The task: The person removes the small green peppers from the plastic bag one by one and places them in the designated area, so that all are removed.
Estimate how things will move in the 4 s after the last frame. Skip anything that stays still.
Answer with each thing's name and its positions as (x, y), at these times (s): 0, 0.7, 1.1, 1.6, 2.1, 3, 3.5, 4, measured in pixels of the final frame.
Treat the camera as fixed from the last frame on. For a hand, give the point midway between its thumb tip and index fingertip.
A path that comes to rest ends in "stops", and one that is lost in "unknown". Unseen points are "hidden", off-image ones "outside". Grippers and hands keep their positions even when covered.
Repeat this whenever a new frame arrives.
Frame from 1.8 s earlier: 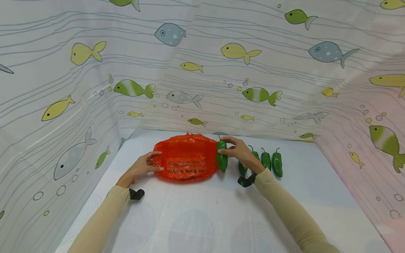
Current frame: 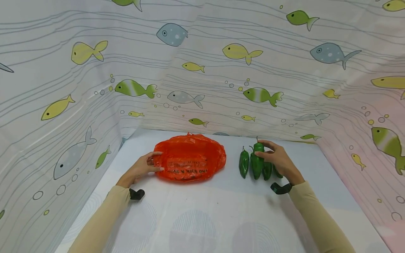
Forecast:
small green pepper: (258, 159) (268, 161) (277, 162) (286, 164) (292, 166) (290, 169) (288, 166) (288, 166)
right hand: (254, 147) (265, 150) (273, 151) (281, 153) (287, 154) (286, 158) (284, 156) (284, 155)

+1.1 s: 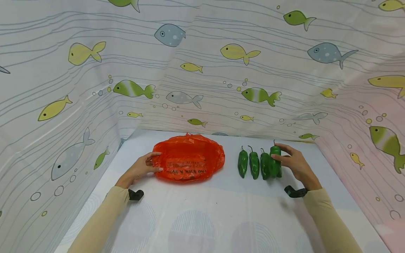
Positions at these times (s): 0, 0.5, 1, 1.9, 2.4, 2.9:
small green pepper: (275, 162) (284, 163) (290, 166) (289, 168) (286, 166) (286, 166)
right hand: (271, 150) (280, 153) (285, 154) (285, 158) (283, 155) (283, 155)

